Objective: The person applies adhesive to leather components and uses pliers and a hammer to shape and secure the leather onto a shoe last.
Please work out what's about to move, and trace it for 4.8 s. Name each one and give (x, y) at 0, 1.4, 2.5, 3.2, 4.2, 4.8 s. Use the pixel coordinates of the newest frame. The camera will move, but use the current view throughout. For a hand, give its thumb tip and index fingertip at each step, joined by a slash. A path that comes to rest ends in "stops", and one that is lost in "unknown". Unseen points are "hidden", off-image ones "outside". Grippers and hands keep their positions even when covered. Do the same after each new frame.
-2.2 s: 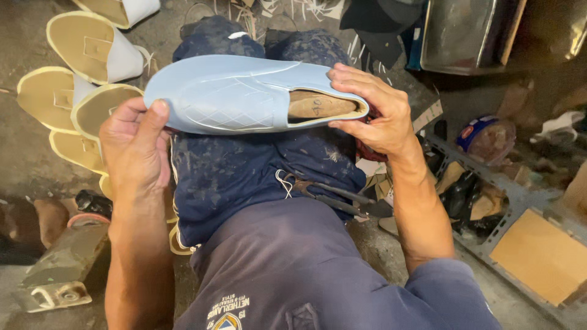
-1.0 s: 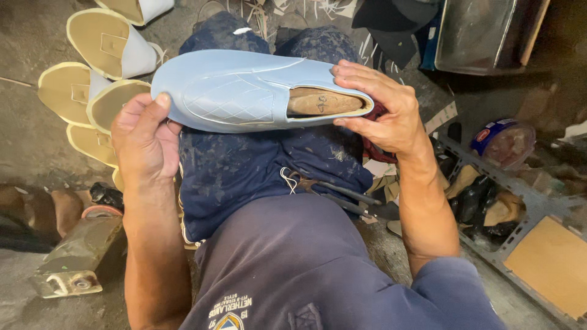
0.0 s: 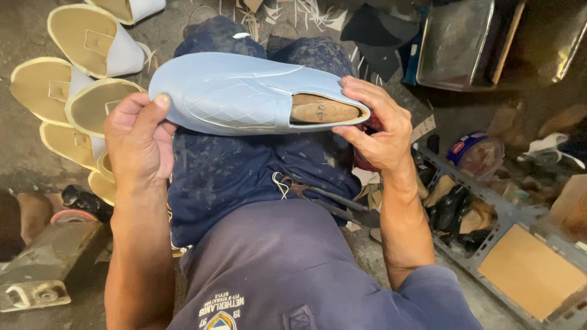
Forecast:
light blue leather shoe on a wooden last: (257, 95) (250, 97) (369, 204) (325, 233) (209, 187) (244, 193)
metal pliers with black handles: (323, 197) (323, 197) hidden hidden (316, 192) (370, 222)
left hand: (164, 98)/(158, 104) (174, 99)/(166, 112) (354, 223)/(394, 158) (333, 259)/(349, 186) (235, 201)/(212, 135) (281, 209)/(279, 180)
right hand: (335, 130)/(347, 90) (335, 129)/(355, 86) (365, 217)/(367, 171) (412, 264)/(414, 132) (332, 196)/(333, 184) (357, 253)/(337, 225)

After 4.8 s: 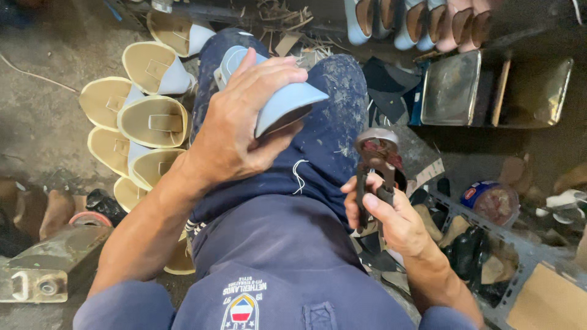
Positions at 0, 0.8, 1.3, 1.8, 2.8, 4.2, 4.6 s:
light blue leather shoe on a wooden last: (273, 96) (280, 127) (276, 118) (259, 72) (246, 64) (234, 62) (233, 39)
metal pliers with black handles: (376, 179) (368, 216) (368, 204) (322, 138) (311, 127) (310, 134) (300, 109)
left hand: (300, 125)/(303, 79) (311, 157)/(336, 142) (297, 176)/(328, 121) (278, 118)/(272, 46) (259, 93)/(254, 32) (245, 93)/(241, 32) (249, 74)/(230, 6)
right hand: (364, 204)/(345, 187) (375, 236)/(354, 233) (377, 229)/(370, 242) (315, 167)/(305, 157) (298, 143)/(295, 135) (298, 144)/(300, 121) (290, 126)/(294, 132)

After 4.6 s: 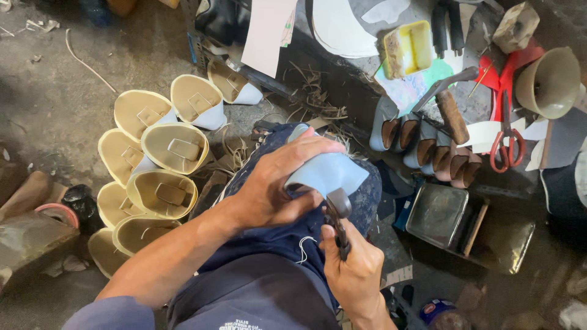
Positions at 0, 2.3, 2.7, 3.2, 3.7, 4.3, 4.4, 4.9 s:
light blue leather shoe on a wooden last: (323, 168) (353, 214) (329, 203) (333, 199) (328, 203) (328, 202) (331, 202) (338, 197)
metal pliers with black handles: (338, 218) (340, 288) stops
cobbler's hammer with wooden handle: (449, 105) hidden (394, 214) (370, 212) (375, 216) (348, 243) stops
left hand: (323, 193)/(332, 149) (367, 235)/(364, 180) (346, 169)/(352, 151) (343, 168)/(354, 150) (335, 149)/(350, 146) (344, 170)/(345, 142) (347, 170)/(350, 144) (351, 168)/(353, 141)
right hand: (329, 233)/(327, 235) (478, 131)/(483, 130) (381, 207)/(381, 200) (364, 201)/(365, 199) (385, 207)/(391, 196) (428, 181)/(422, 183) (477, 134)/(471, 132) (489, 94)/(487, 93)

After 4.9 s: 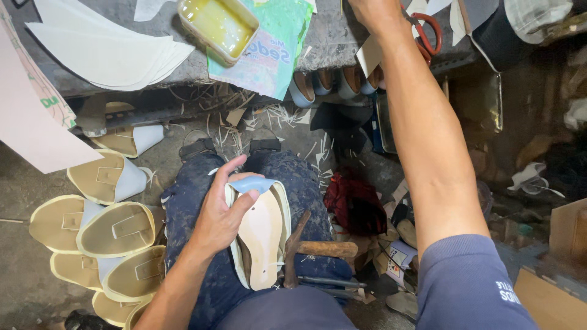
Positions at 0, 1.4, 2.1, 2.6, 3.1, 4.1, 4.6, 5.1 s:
light blue leather shoe on a wooden last: (260, 231) (245, 237) (249, 245) stops
cobbler's hammer with wooden handle: (309, 248) (309, 248) (309, 248) (309, 248) (309, 248) (368, 279) (317, 221) (307, 217)
left hand: (255, 193)/(244, 157) (254, 220)/(244, 161) (249, 226)/(242, 167) (248, 222)/(244, 188) (249, 207)/(252, 199) stops
right hand: (348, 12)/(345, 13) (265, 198)/(265, 192) (271, 205)/(273, 196) (265, 203)/(266, 201) (263, 202)/(271, 185) (344, 301)/(343, 274) (303, 239)/(308, 224) (296, 233)/(300, 225)

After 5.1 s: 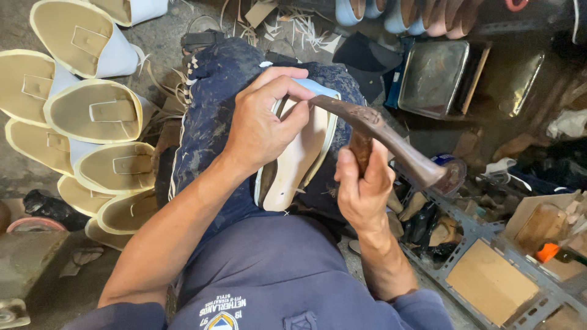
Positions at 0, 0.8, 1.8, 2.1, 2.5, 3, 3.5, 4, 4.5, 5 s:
cobbler's hammer with wooden handle: (371, 133) (396, 135) (368, 138) (365, 135) (406, 141) (414, 128) (393, 141) (401, 156) (379, 135) (420, 150)
left hand: (306, 100)/(310, 97) (311, 105)/(312, 95) (309, 100)/(315, 98) (310, 100)/(316, 97) (319, 112)/(317, 88) (315, 108)/(317, 97) (313, 101)/(317, 97) (312, 100)/(317, 97) (310, 101)/(315, 96) (315, 106)/(315, 81)
right hand: (352, 149)/(354, 142) (370, 150)/(377, 122) (344, 144)/(351, 148) (342, 142)/(353, 149) (385, 149)/(382, 138) (402, 148)/(379, 146) (362, 146)/(366, 139) (360, 150)/(355, 156) (353, 135)/(358, 145) (390, 152)/(398, 127)

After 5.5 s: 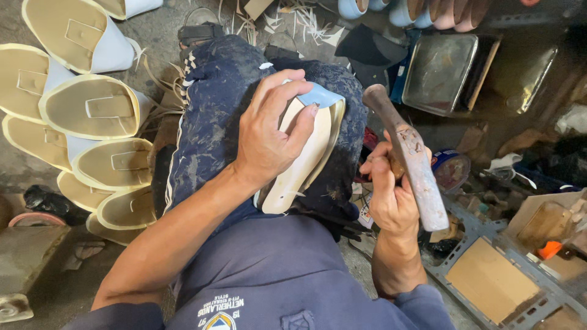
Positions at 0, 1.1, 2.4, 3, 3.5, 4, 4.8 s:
light blue leather shoe on a wooden last: (301, 148) (300, 150) (297, 161) (276, 150) (360, 227) (341, 231) (373, 140)
metal pliers with black handles: (330, 221) (330, 221) (330, 221) (359, 240) (380, 269) (397, 302) (367, 247)
cobbler's hammer with wooden handle: (406, 154) (389, 123) outside hidden hidden hidden hidden
left hand: (311, 106)/(309, 86) (309, 111)/(306, 85) (231, 190)/(207, 150) (324, 182)/(352, 110) (334, 242)/(401, 215) (369, 266)/(396, 244) (397, 160)/(410, 116)
right hand: (381, 157)/(381, 136) (367, 133)/(348, 119) (459, 3)/outside (370, 234)/(343, 223) (376, 294)/(356, 257) (394, 315)/(382, 308) (361, 257)/(340, 231)

